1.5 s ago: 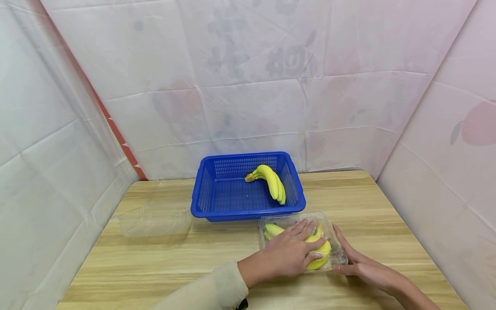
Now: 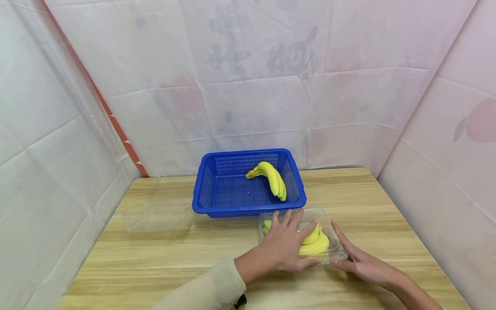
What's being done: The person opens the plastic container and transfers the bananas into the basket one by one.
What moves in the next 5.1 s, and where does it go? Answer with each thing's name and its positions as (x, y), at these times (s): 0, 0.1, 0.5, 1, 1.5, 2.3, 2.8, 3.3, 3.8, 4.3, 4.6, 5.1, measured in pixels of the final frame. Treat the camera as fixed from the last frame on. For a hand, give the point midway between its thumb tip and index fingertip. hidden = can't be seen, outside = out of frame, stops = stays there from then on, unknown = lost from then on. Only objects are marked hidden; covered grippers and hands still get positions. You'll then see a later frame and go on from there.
left hand: (326, 243) (326, 243) (325, 243) (323, 242) (328, 245) (336, 242) (337, 238) (335, 241) (332, 238) (317, 244) (301, 245) (297, 244)

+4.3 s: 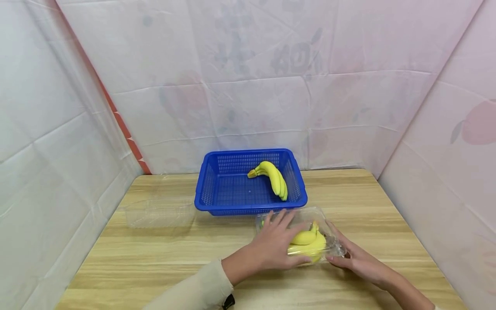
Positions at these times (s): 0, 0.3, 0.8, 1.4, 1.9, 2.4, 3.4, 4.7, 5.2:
clear plastic clamshell container: (299, 236) (301, 237) (303, 238) (303, 239) (303, 238) (302, 237) (303, 237) (306, 240) (307, 244)
left hand: (317, 243) (301, 244) (297, 243) unknown

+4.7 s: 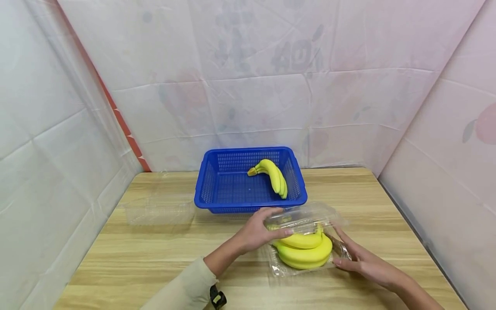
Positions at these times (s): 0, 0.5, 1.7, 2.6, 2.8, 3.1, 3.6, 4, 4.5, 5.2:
bunch of yellow bananas: (303, 247) (303, 247) (303, 247) (303, 247) (303, 247) (303, 247) (303, 247) (303, 258) stops
left hand: (293, 221) (289, 225) (276, 235) (279, 224) stops
right hand: (341, 240) (342, 241) (342, 241) (342, 243) (341, 242) (343, 240) (338, 240) (318, 253) (307, 258) (314, 250)

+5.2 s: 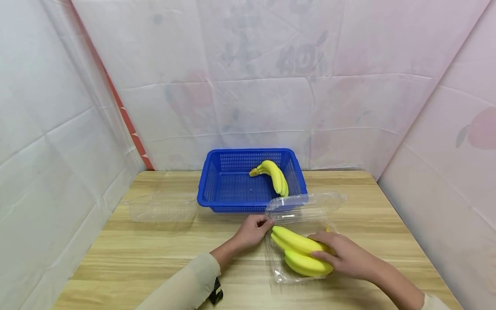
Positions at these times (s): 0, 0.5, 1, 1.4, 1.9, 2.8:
bunch of yellow bananas: (305, 252) (311, 245) (321, 236) (334, 229) (347, 164) (286, 166)
right hand: (314, 250) (324, 243) (336, 233) (354, 226) (365, 161) (290, 159)

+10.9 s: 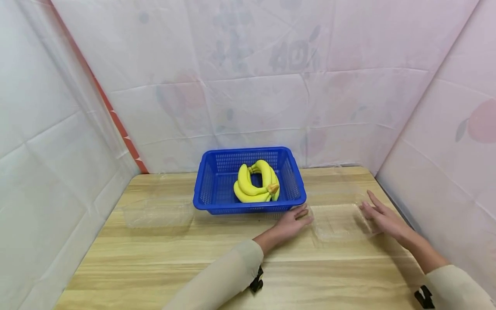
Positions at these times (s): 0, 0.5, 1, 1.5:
right hand: (374, 198) (387, 194) (394, 194) (397, 211)

